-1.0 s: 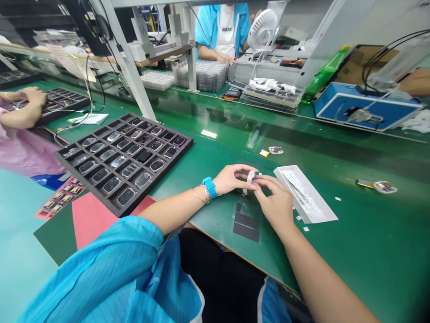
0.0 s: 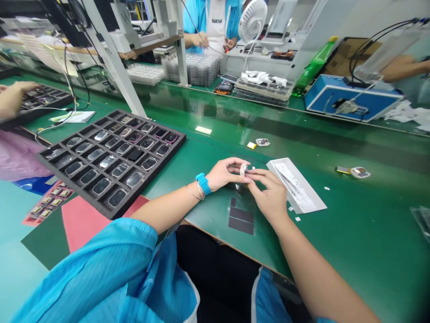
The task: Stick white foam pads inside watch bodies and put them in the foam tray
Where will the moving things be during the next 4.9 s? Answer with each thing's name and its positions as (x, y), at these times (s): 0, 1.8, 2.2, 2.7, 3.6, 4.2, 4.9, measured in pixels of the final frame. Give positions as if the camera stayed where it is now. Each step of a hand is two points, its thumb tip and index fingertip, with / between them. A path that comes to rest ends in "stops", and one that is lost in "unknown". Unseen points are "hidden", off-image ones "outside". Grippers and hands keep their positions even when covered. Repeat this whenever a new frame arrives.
white watch body with yellow battery: (243, 170) (259, 168) (260, 166) (248, 165) (251, 168) (245, 162) (253, 183)
black-rimmed white watch screen: hidden (152, 123) (214, 168) hidden hidden hidden (216, 165)
left hand: (252, 184)/(249, 166) (162, 130)/(154, 127) (217, 169)/(212, 164) (252, 178)/(254, 161) (254, 174)/(252, 158) (250, 166)/(246, 153) (255, 183)/(258, 177)
right hand: (248, 178)/(244, 178) (252, 174)/(259, 161) (252, 174)/(266, 163) (253, 176)/(251, 173) (277, 173)/(275, 176) (257, 174)/(254, 175) (259, 176)/(257, 166)

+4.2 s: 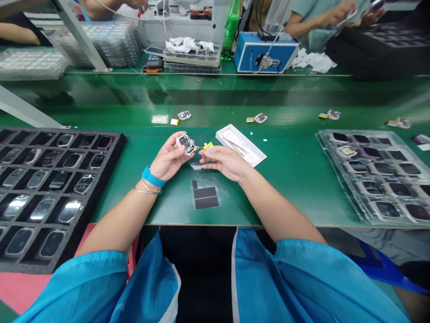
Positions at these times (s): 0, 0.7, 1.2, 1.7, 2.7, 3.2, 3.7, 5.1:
white watch body with yellow battery: (186, 144) (201, 161) (190, 156) (193, 160) (193, 160) (195, 163) (194, 162) (181, 163)
left hand: (189, 148)/(185, 135) (203, 161)/(205, 153) (193, 155)/(193, 151) (195, 158)/(193, 152) (196, 157)/(196, 154) (200, 158)/(202, 155) (199, 159)/(201, 155) (186, 170)/(187, 160)
right hand: (201, 152)/(200, 153) (203, 153)/(199, 145) (199, 177)/(198, 178) (198, 183)/(197, 186) (196, 160)/(201, 160) (197, 162)/(203, 157) (198, 160)/(202, 152) (178, 177)/(180, 156)

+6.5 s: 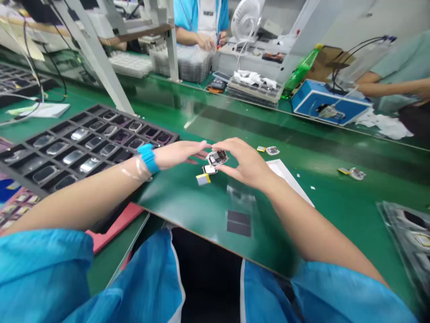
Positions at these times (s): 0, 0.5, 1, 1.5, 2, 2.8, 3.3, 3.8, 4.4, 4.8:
white watch body with yellow battery: (217, 158) (250, 166) (252, 178) (254, 181) (254, 181) (256, 182) (254, 187) (258, 187) (254, 177) (252, 181)
left hand: (212, 143)/(210, 154) (256, 173)/(257, 162) (258, 190)/(254, 168) (263, 196)/(253, 171) (263, 195)/(252, 168) (267, 201)/(254, 170) (263, 206)/(255, 174) (266, 198)/(258, 178) (262, 187)/(254, 172) (258, 187)/(254, 172)
right hand: (216, 164)/(208, 149) (252, 190)/(250, 181) (259, 186)/(257, 186) (257, 190)/(252, 190) (258, 188)/(251, 191) (259, 189)/(256, 191) (260, 191)/(258, 194) (264, 185)/(263, 183) (261, 184)/(256, 174) (273, 187)/(269, 178)

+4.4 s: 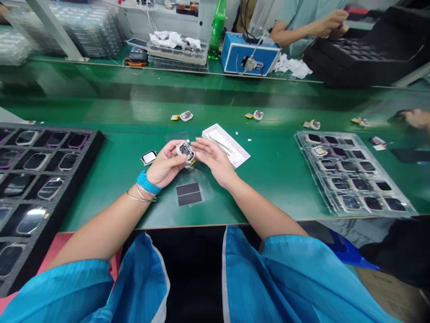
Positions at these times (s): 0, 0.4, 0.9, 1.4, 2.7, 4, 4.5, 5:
white watch body with yellow battery: (185, 151) (184, 155) (192, 166) (185, 170) (186, 170) (189, 164) (187, 162) (188, 159)
left hand: (189, 157)/(185, 145) (187, 159)/(185, 145) (197, 165)/(195, 158) (189, 166)/(193, 162) (193, 166)/(190, 163) (191, 167)/(197, 157) (187, 161)/(193, 154) (195, 162)/(197, 151)
right hand: (192, 155)/(189, 147) (200, 154)/(200, 146) (197, 157)/(191, 151) (199, 180)/(197, 179) (193, 172)/(201, 173) (193, 153)/(196, 155) (191, 162)/(188, 164) (189, 163)/(190, 146)

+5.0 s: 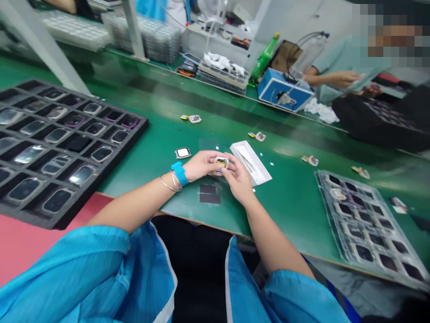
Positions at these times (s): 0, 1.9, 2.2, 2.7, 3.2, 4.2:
white watch body with yellow battery: (195, 118) (237, 158) (236, 161) (226, 154) stops
left hand: (231, 167)/(231, 158) (234, 158)/(232, 155) (229, 157)/(229, 153) (223, 165)/(220, 147) (222, 169)/(219, 150) (220, 158)/(217, 145)
right hand: (221, 167)/(223, 152) (218, 160)/(218, 148) (220, 165)/(221, 156) (221, 160)/(218, 160) (222, 163)/(216, 164) (220, 170)/(217, 161)

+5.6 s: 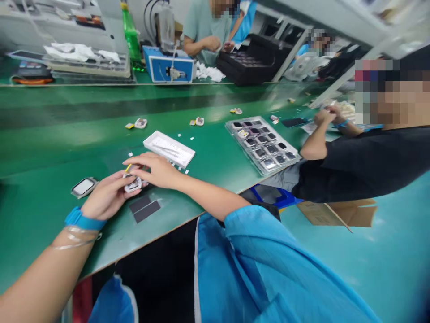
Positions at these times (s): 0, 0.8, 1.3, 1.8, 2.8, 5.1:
white watch body with yellow battery: (133, 184) (130, 192) (131, 191) (131, 188) (129, 191) (136, 188)
left hand: (140, 174)/(139, 171) (136, 185)/(134, 183) (137, 186)/(135, 182) (133, 180)/(130, 177) (137, 182)/(132, 181) unknown
right hand: (132, 168)/(122, 162) (151, 197)/(149, 198) (152, 199)/(151, 202) (128, 184)/(138, 177) (133, 189)/(137, 180) (135, 194)/(121, 178)

